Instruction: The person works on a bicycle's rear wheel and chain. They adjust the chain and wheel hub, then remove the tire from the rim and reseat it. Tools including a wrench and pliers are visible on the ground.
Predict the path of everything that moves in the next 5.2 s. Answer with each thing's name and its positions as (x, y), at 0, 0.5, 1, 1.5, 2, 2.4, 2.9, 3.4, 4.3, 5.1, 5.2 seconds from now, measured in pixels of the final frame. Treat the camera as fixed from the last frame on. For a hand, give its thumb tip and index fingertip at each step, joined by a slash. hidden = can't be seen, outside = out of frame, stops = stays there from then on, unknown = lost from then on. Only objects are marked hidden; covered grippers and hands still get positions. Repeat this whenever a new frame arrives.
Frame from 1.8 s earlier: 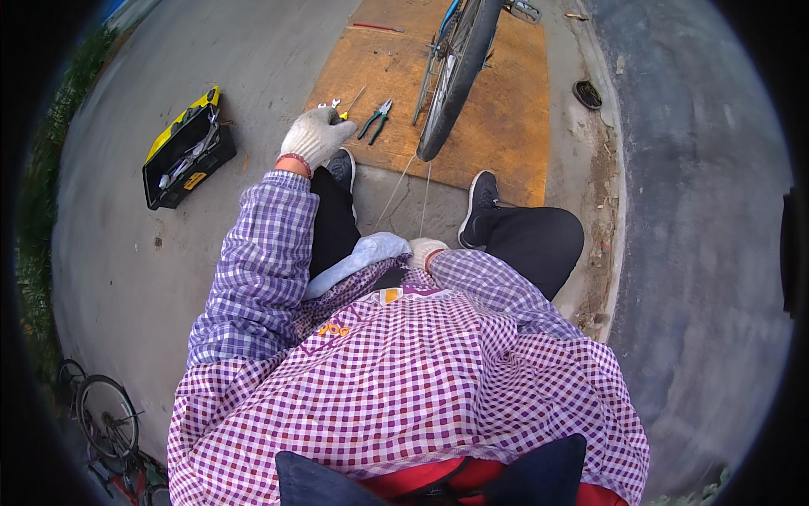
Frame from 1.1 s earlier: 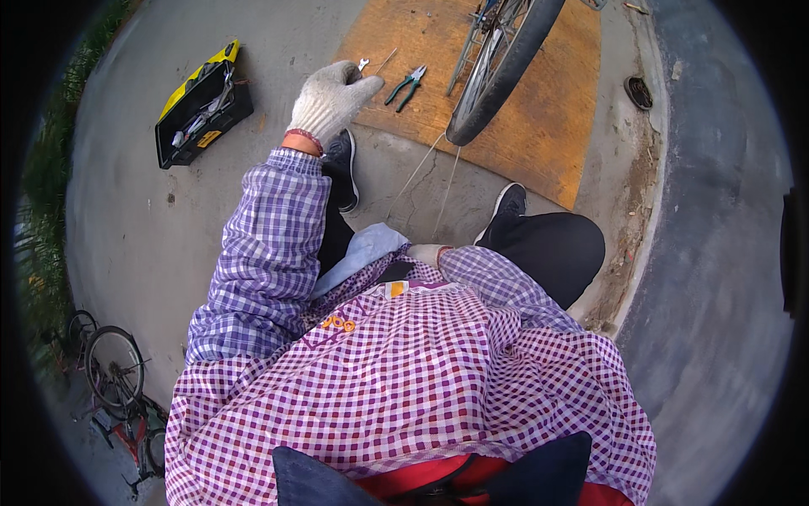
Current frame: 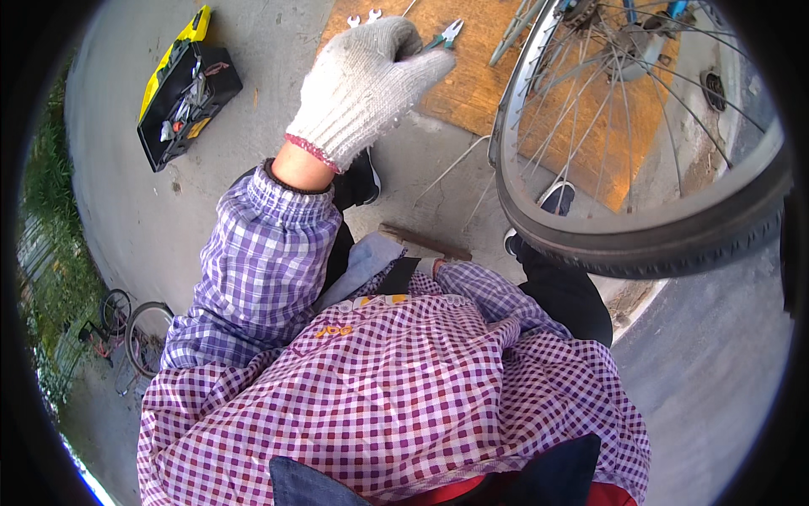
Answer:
bicycle rear wheel with black tire: (638, 108) (638, 108) outside outside outside outside outside outside outside outside outside
left hand: (453, 61)/(409, 69) (403, 19)/(381, 25) (475, 136)/(442, 135) (479, 154)/(448, 154) (506, 25)/(448, 12) outside outside outside (546, 45)/(506, 13) (597, 91)/outside (580, 93)/outside
right hand: (366, 261)/(366, 259) (427, 201)/(425, 187) (533, 108)/(540, 103) (519, 100)/(525, 97) (504, 81)/(510, 78) (517, 63)/(520, 56) (559, 62)/(562, 58) (552, 61)/(554, 57) (688, 50)/(678, 81) (657, 41)/(640, 47) (642, 50)/(623, 54)

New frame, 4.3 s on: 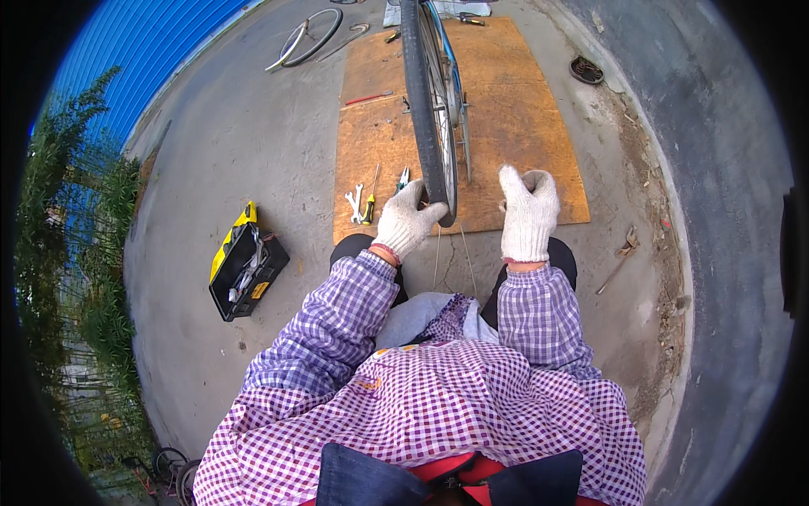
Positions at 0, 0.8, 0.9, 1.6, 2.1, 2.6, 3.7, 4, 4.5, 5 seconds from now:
left hand: (443, 208)/(430, 190) (457, 227)/(428, 187) (452, 231)/(423, 193) (410, 209)/(394, 170) (331, 308)/(338, 285) (450, 460)/(458, 446) (517, 355)/(511, 346) (504, 217)/(505, 186) (362, 125)/(351, 137) (356, 117)/(374, 118)
right hand: (504, 170)/(515, 187) (491, 174)/(501, 171) (478, 191)/(487, 187) (464, 216)/(471, 209) (407, 221)/(410, 213) (454, 217)/(464, 211) (497, 173)/(518, 173) (494, 150)/(502, 151) (434, 151)/(453, 152) (455, 117)/(448, 120)

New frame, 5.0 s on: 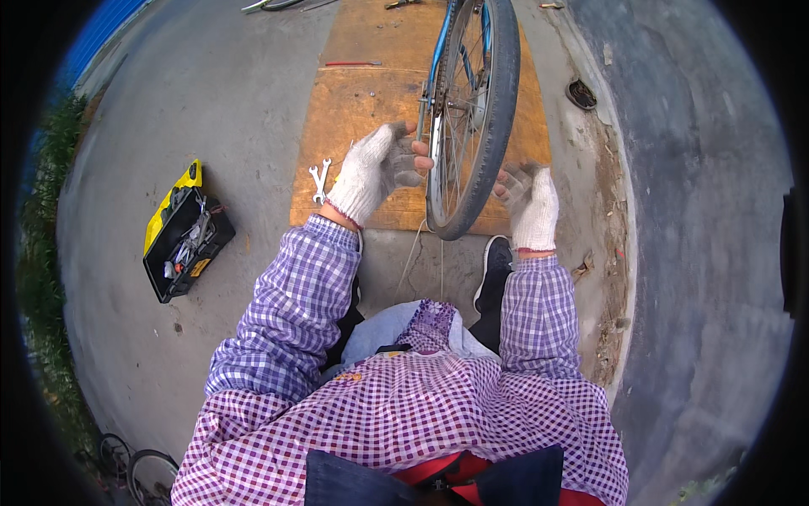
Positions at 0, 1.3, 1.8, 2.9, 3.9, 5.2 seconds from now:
left hand: (391, 124)/(412, 128) (454, 222)/(452, 235) (466, 228)/(465, 241) (487, 240)/(483, 251) (486, 237)/(476, 245) (464, 229)/(456, 223)
right hand: (546, 163)/(521, 157) (511, 212)/(489, 211) (502, 218)/(485, 209) (532, 216)/(508, 217) (522, 210)/(499, 209) (528, 223)/(484, 222)

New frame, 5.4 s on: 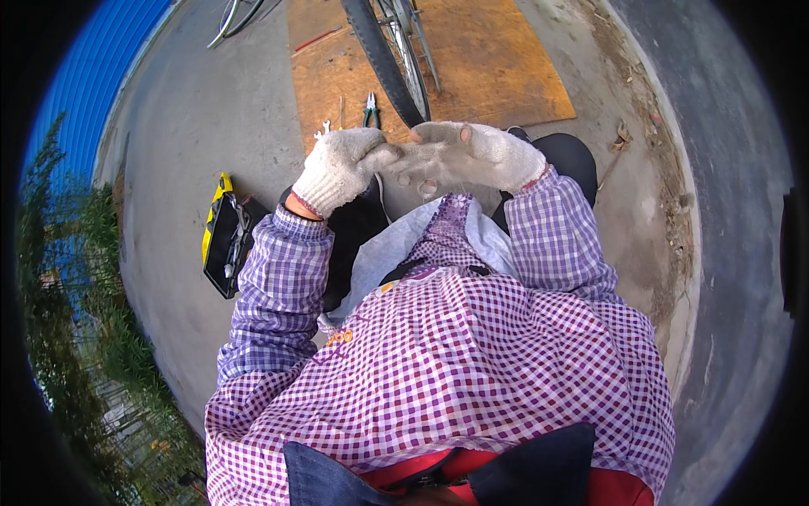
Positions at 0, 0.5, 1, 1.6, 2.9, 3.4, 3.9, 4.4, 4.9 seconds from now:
left hand: (391, 155)/(385, 154) (416, 127)/(412, 118) (412, 148)/(406, 145) (426, 125)/(417, 119) (400, 133)/(400, 140) (337, 108)/(398, 104) (337, 107)/(396, 94) (363, 110)/(405, 101) (363, 147)/(403, 115)
right hand: (466, 126)/(411, 142) (447, 129)/(410, 139) (453, 136)/(409, 147) (436, 118)/(417, 122) (468, 62)/(407, 87) (432, 92)/(413, 112) (433, 109)/(413, 107) (438, 112)/(425, 117) (432, 112)/(427, 125)

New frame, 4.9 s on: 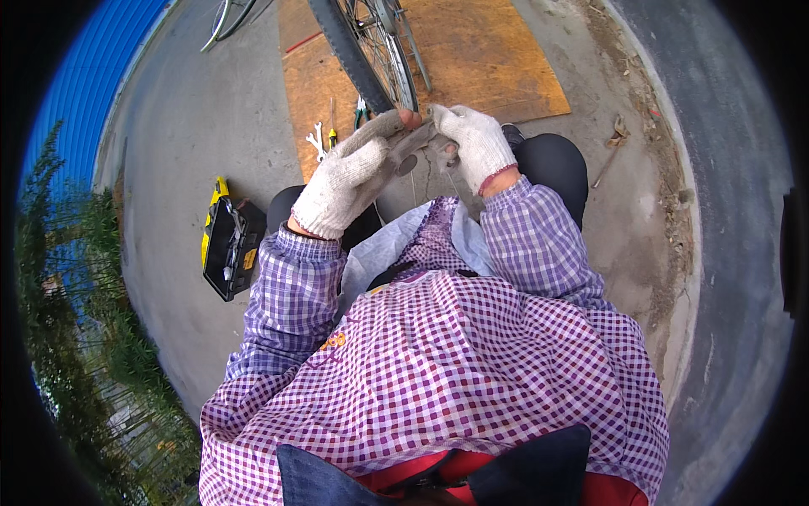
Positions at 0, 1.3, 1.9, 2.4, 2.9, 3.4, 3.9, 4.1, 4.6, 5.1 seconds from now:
left hand: (371, 141)/(410, 112) (379, 134)/(408, 114) (381, 156)/(402, 136) (423, 160)/(430, 153) (409, 149)/(426, 149) (397, 150)/(418, 151) (383, 174)/(414, 161) (387, 178)/(411, 165) (362, 172)/(398, 160) (377, 147)/(402, 149)
right hand: (437, 112)/(430, 125) (434, 112)/(424, 119) (422, 121)/(415, 127) (408, 125)/(412, 144) (406, 124)/(420, 138) (411, 136)/(403, 139) (397, 143)/(401, 152) (399, 145)/(398, 154) (404, 138)/(409, 142) (423, 104)/(425, 115)

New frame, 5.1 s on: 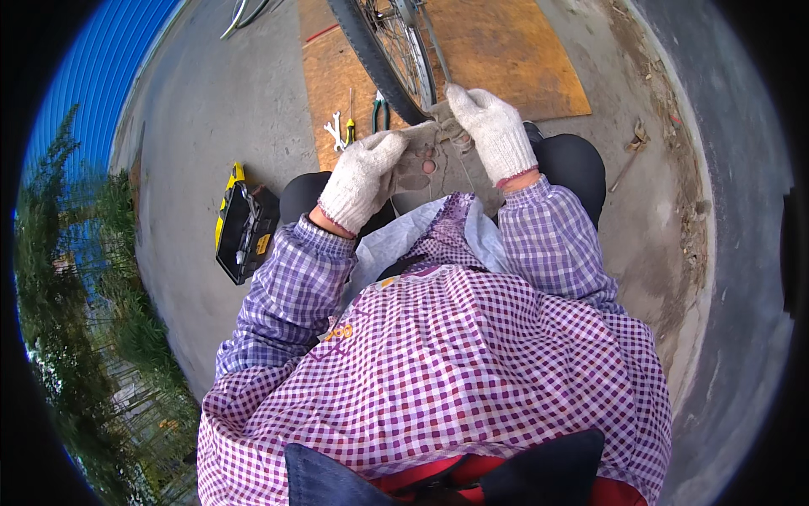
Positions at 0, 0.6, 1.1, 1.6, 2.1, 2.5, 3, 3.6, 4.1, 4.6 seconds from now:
left hand: (396, 135)/(422, 139) (418, 131)/(426, 133) (416, 138)/(440, 132) (385, 103)/(435, 119) (380, 99)/(439, 106) (386, 104)/(439, 108) (345, 87)/(402, 80) (335, 101)/(357, 91) (358, 129)/(349, 103) (330, 142)/(337, 117)
right hand: (446, 92)/(446, 105) (407, 128)/(414, 122) (414, 123)/(421, 120) (454, 87)/(454, 94) (440, 100)/(445, 117) (445, 100)/(455, 103) (435, 97)/(425, 123) (478, 73)/(410, 98) (411, 99)/(324, 126) (371, 127)/(325, 137)

